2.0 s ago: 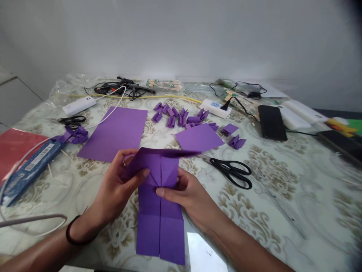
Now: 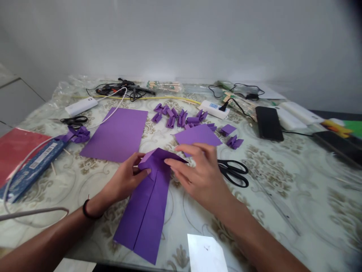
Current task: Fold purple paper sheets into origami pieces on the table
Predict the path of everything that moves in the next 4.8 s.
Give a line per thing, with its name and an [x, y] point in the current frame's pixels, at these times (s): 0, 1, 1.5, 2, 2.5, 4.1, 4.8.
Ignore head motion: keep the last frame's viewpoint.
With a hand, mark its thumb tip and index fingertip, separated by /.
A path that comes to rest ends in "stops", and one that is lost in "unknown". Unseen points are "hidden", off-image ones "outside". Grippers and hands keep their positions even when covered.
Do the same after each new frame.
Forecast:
large partly folded purple paper: [150, 198] [155, 211] [155, 209] [158, 203] [160, 202] [174, 209] [183, 210]
left hand: [153, 168]/[150, 160] [152, 201]/[162, 192] [151, 201]/[161, 192] [162, 201]/[163, 193] [161, 200]/[169, 188] [142, 158]/[165, 166] [168, 205]/[163, 202]
right hand: [177, 162]/[167, 159] [174, 163]/[175, 170] [189, 171]/[182, 178] [194, 170]/[183, 176] [185, 173]/[185, 180] [168, 171]/[163, 170] [166, 193]/[167, 188]

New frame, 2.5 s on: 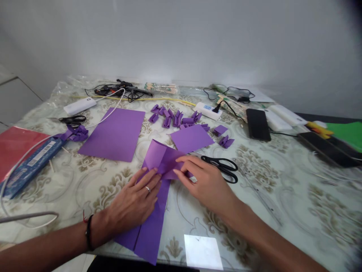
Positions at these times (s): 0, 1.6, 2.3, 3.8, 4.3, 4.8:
large partly folded purple paper: [155, 196] [168, 202] [175, 202] [156, 205] [164, 181] [157, 181]
left hand: [156, 195]/[164, 184] [139, 155]/[160, 163] [162, 198]/[158, 196] [156, 166]/[147, 178] [157, 180]/[153, 178] [161, 184]/[157, 178]
right hand: [179, 169]/[178, 176] [163, 167]/[158, 166] [161, 187]/[161, 182] [148, 199]/[153, 198] [164, 169]/[168, 184] [155, 176]/[157, 188]

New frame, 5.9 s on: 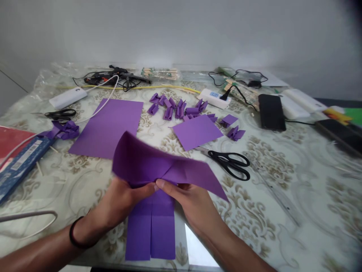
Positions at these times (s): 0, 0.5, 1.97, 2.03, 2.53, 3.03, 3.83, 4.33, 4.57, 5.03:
large partly folded purple paper: [156, 189] [159, 196] [144, 200] [142, 203] [144, 208] [158, 206] [155, 216] stops
left hand: [158, 185]/[154, 190] [161, 187]/[157, 191] [147, 186]/[152, 185] [148, 189]/[151, 193] [153, 194]/[159, 182] [140, 177]/[152, 164] [151, 182]/[154, 176] [145, 183]/[151, 182] [143, 183]/[150, 179] [148, 186]/[152, 184]

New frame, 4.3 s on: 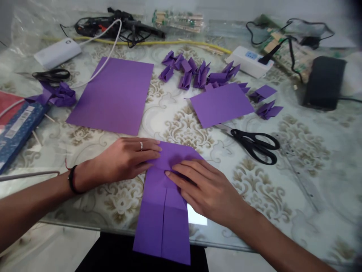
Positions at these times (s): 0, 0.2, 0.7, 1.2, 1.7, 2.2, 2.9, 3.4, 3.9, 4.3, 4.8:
large partly folded purple paper: [165, 193] [165, 191] [166, 193] [166, 193] [166, 195] [168, 195] [168, 194] [171, 194] [170, 192] [171, 197] [162, 172]
left hand: [155, 160]/[161, 159] [153, 160]/[160, 156] [158, 163]/[161, 162] [148, 153]/[143, 135] [150, 160]/[149, 138] [146, 161]/[152, 140] [148, 156]/[155, 146] [143, 155]/[152, 145] [145, 155]/[154, 147] [142, 161]/[150, 147] [130, 165]/[149, 155]
right hand: [178, 180]/[166, 173] [182, 180]/[170, 175] [180, 181]/[166, 175] [180, 181]/[166, 174] [182, 182]/[167, 175] [180, 183]/[165, 172] [176, 181]/[164, 166] [180, 183]/[166, 170] [173, 175]/[160, 161] [165, 176]/[156, 161] [161, 180]/[165, 180]

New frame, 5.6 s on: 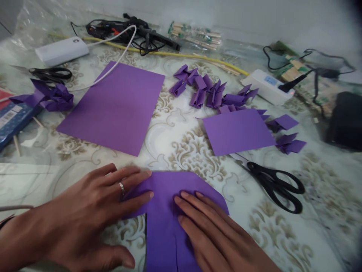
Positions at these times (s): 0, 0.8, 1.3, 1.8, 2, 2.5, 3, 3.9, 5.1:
large partly folded purple paper: [171, 221] [177, 229] [178, 229] [178, 227] [178, 226] [179, 228] [180, 233] [180, 240] [183, 236]
left hand: [130, 251]/[154, 197] [136, 239]/[172, 208] [143, 197]/[175, 210] [162, 213]/[189, 194] [158, 238]/[188, 208] [153, 260]/[184, 213] outside/[155, 212] [169, 242]/[188, 200] [146, 257]/[168, 211]
right hand: [199, 235]/[175, 219] [209, 227]/[179, 213] [209, 229]/[176, 212] [209, 220]/[188, 200] [195, 218]/[184, 190] [183, 218]/[181, 181] [210, 220]/[214, 186] [182, 229]/[172, 194] outside/[231, 269]

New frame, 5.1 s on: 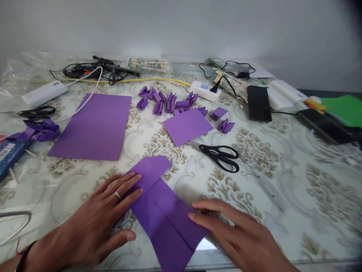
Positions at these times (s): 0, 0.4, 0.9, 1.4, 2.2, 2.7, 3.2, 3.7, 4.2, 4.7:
large partly folded purple paper: [157, 208] [154, 190] [158, 185] [159, 184] [161, 184] [162, 181] [161, 187] [158, 191] [158, 192] [160, 193]
left hand: [134, 231]/[145, 193] [137, 235]/[150, 206] [147, 215]/[159, 196] [154, 204]/[160, 191] [159, 178]/[161, 177] [161, 182]/[168, 184] [159, 202]/[172, 189] [139, 208]/[157, 198] [158, 199]/[170, 187] [158, 198]/[166, 185]
right hand: [215, 221]/[190, 218] [189, 140]/[175, 141] [175, 166]/[168, 147] [179, 162]/[175, 154] [178, 169]/[187, 169] [187, 164]/[192, 136] [182, 172]/[178, 158] [179, 172]/[177, 162] [179, 172]/[175, 165] [180, 174]/[173, 171]

